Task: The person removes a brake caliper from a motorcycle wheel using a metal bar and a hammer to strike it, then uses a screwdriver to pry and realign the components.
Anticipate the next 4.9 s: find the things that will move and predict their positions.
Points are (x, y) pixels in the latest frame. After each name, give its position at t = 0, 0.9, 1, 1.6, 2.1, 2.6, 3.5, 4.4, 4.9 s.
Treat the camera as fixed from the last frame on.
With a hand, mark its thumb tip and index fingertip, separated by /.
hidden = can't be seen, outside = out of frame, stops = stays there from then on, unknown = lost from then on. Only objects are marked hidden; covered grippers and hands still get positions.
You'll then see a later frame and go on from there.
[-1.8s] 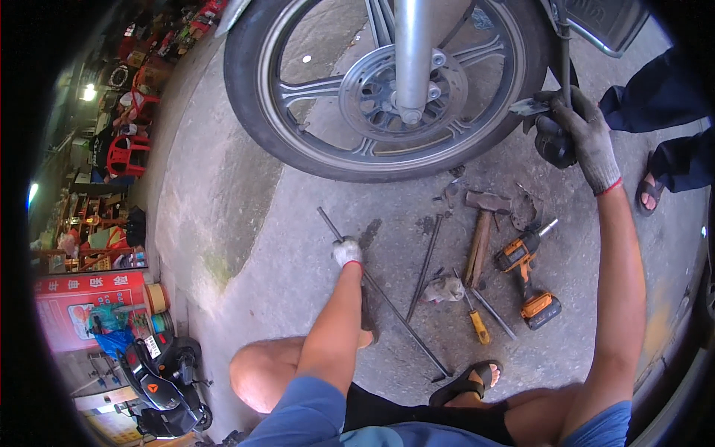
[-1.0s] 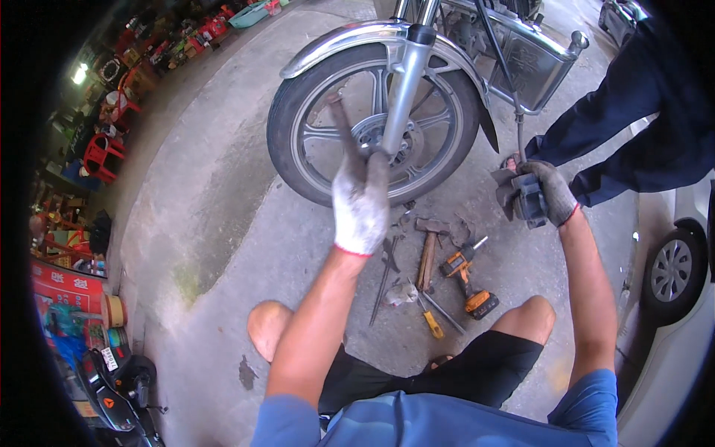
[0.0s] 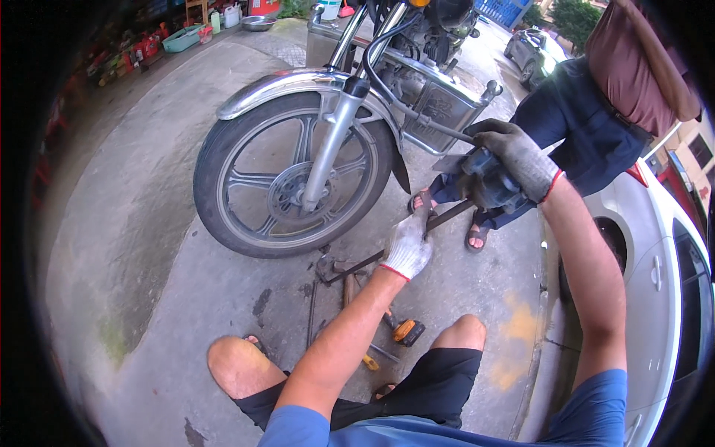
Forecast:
dark metal brake caliper: (489, 181) (437, 160) (430, 157) (388, 150) (383, 147) (387, 148) (376, 151) (370, 142) (382, 140)
long metal bar with bent end: (400, 242) (377, 235) (377, 233) (351, 229) (348, 231) (356, 227) (351, 207) (323, 224) (335, 226)
wooden-handled sledge hammer: (349, 286) (349, 286) (349, 286) (349, 286) (349, 286) (349, 286) (355, 287) (491, 194) (385, 120)
left hand: (423, 231)/(427, 212) (412, 210)/(408, 195) (409, 211)/(404, 192) (314, 152)/(327, 117) (377, 107)/(385, 118) (376, 115)/(385, 119) (339, 132)/(337, 119) (355, 123)/(359, 118) (365, 116)/(368, 116)
right hand: (480, 140)/(469, 140) (420, 122)/(418, 122) (412, 120)/(409, 122) (363, 111)/(358, 114) (375, 89)/(370, 88) (392, 87)/(384, 91) (343, 300)/(353, 293) (522, 221)/(519, 189) (496, 114)/(494, 84)

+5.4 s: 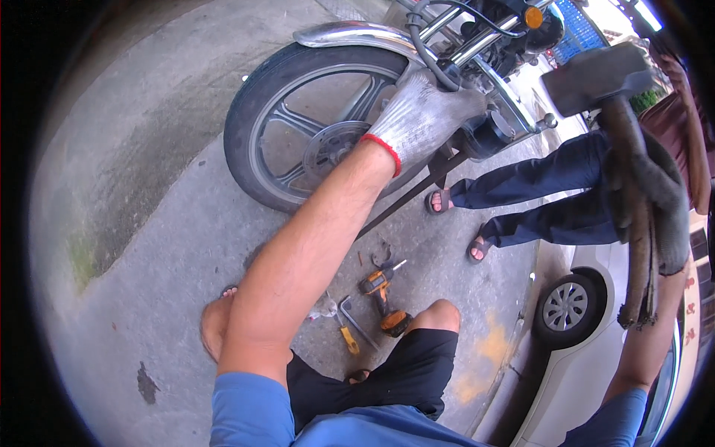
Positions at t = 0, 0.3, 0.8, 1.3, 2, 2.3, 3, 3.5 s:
dark metal brake caliper: (483, 132) (484, 135) (489, 139) (494, 159) (496, 161) (494, 160) (495, 158) (493, 164)
long metal bar with bent end: (404, 199) (403, 202) (404, 211) (424, 220) (426, 220) (422, 220) (427, 228) (427, 230)
wooden-handled sledge hammer: (620, 129) (598, 143) (605, 161) (618, 183) (631, 187) (652, 168) (628, 183) (614, 185)
left hand: (483, 102)/(476, 104) (489, 112)/(477, 111) (489, 112)/(481, 112) (486, 113)/(488, 118) (476, 116)/(468, 118) (474, 115)/(468, 118) (480, 119)/(469, 118) (479, 119)/(469, 121)
right hand: (630, 151)/(613, 126) (608, 159)/(591, 138) (601, 168)/(584, 147) (588, 201)/(576, 167) (608, 194)/(594, 164) (640, 186)/(628, 159) (596, 210)/(582, 177) (593, 216)/(584, 182)

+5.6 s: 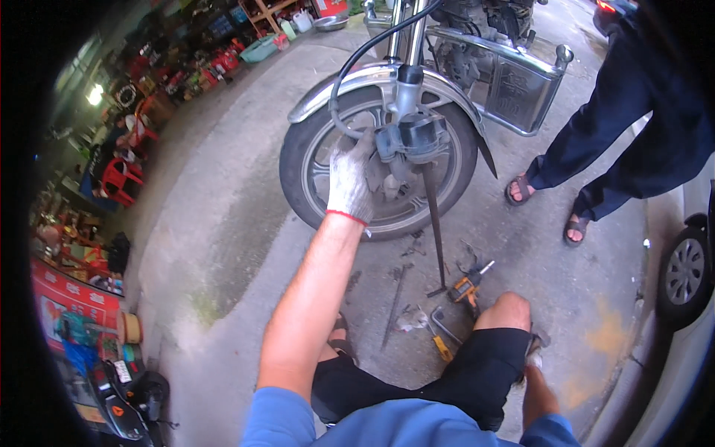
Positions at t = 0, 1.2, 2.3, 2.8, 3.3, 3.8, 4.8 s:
dark metal brake caliper: (411, 139) (299, 129) (273, 95) (252, 99) (254, 117) (257, 120) (289, 99)
long metal bar with bent end: (435, 223) (353, 211) (386, 202) (406, 193) (400, 199) (399, 201) (408, 200)
left hand: (353, 125)/(363, 112) (250, 132)/(296, 109) (258, 97)/(278, 71) (225, 103)/(255, 72) (215, 114)/(251, 82) (235, 116)/(259, 94) (263, 106)/(292, 77)
right hand: (540, 334)/(548, 332) (382, 246)/(382, 245) (421, 253)/(418, 274) (425, 236)/(416, 250) (415, 240)/(406, 251) (415, 242)/(407, 254) (416, 238)/(410, 249)

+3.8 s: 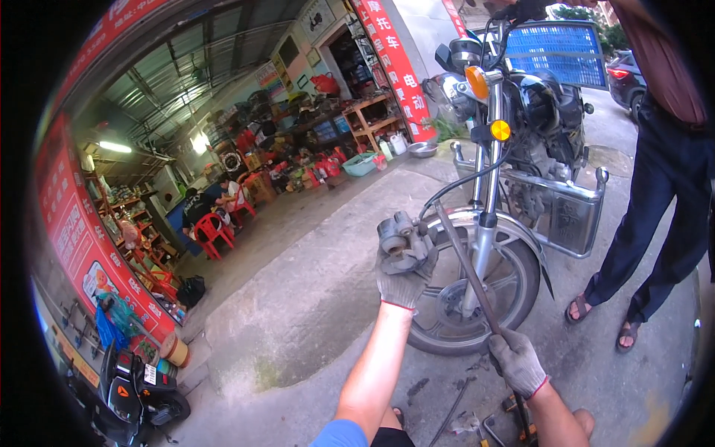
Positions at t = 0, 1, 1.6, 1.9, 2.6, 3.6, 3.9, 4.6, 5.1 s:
dark metal brake caliper: (403, 242) (423, 230) (449, 230) (472, 241) (513, 284) (507, 296) (480, 284) (482, 294) (509, 286)
long metal bar with bent end: (488, 311) (495, 311) (483, 332) (486, 336) (498, 341) (494, 353) (487, 345) (509, 345) (506, 339)
left hand: (388, 236)/(407, 226) (404, 232)/(426, 215) (422, 218)/(449, 211) (451, 225)/(462, 218) (495, 271)/(498, 264) (494, 258)/(508, 264) (464, 257)/(477, 256) (468, 279)/(475, 264) (486, 265)/(499, 265)
right hand: (494, 338)/(488, 348) (496, 337)/(491, 346) (484, 353)/(478, 361) (486, 352)/(479, 359) (488, 352)/(488, 348) (488, 358)/(489, 349) (483, 354)/(486, 346) outside outside

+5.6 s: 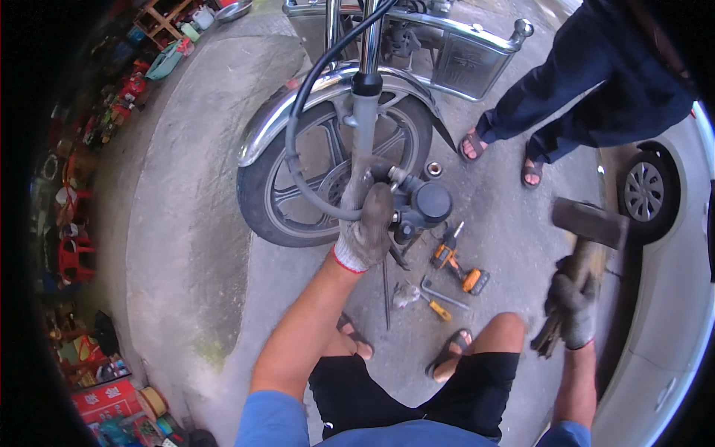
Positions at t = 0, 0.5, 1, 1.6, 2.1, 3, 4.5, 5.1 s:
dark metal brake caliper: (422, 205) (425, 218) (430, 242) (433, 231) (432, 231) (435, 233) (441, 251) (437, 253)
wooden-handled sledge hammer: (581, 259) (513, 267) (485, 283) (561, 270) (573, 283) (520, 278) (514, 324) (487, 316)
left hand: (383, 184)/(395, 169) (408, 199)/(418, 196) (409, 204)/(430, 215) (402, 200)/(417, 205) (399, 200)/(417, 209) (400, 201)/(421, 208) (407, 200)/(427, 207) (410, 213)/(430, 221)
right hand: (559, 279)/(561, 265) (475, 329)/(498, 302) (456, 332)/(476, 314) (505, 339)/(534, 297) (498, 354)/(528, 322) (484, 331)/(500, 316) (480, 370)/(495, 355) (458, 356)/(477, 342)

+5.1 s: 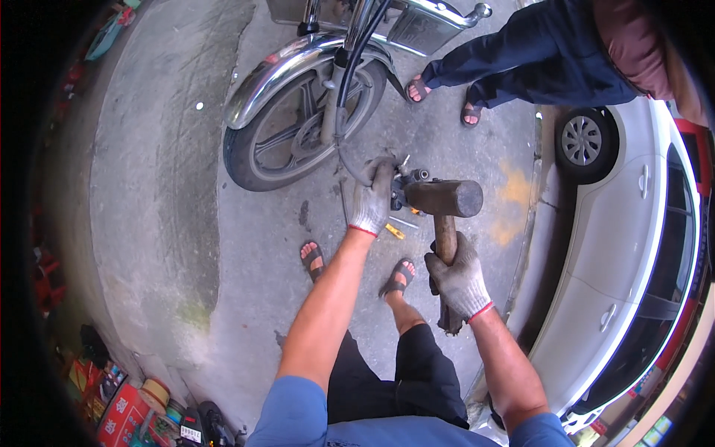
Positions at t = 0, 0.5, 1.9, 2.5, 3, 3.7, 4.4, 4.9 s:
wooden-handled sledge hammer: (445, 229) (484, 233) (453, 234) (467, 232) (449, 229) (543, 243) (453, 217) (483, 216)
left hand: (388, 163)/(400, 166) (390, 163)/(401, 166) (387, 165)/(398, 166) (391, 167)/(401, 174) (388, 168)/(398, 172) (376, 160)/(388, 165) stops
right hand: (430, 256)/(440, 247) (457, 258)/(470, 241) (437, 257)/(444, 249) (447, 265)/(457, 254) (433, 258)/(442, 246) (496, 269)/(507, 259) (435, 252)/(444, 243) (455, 254)/(466, 246)

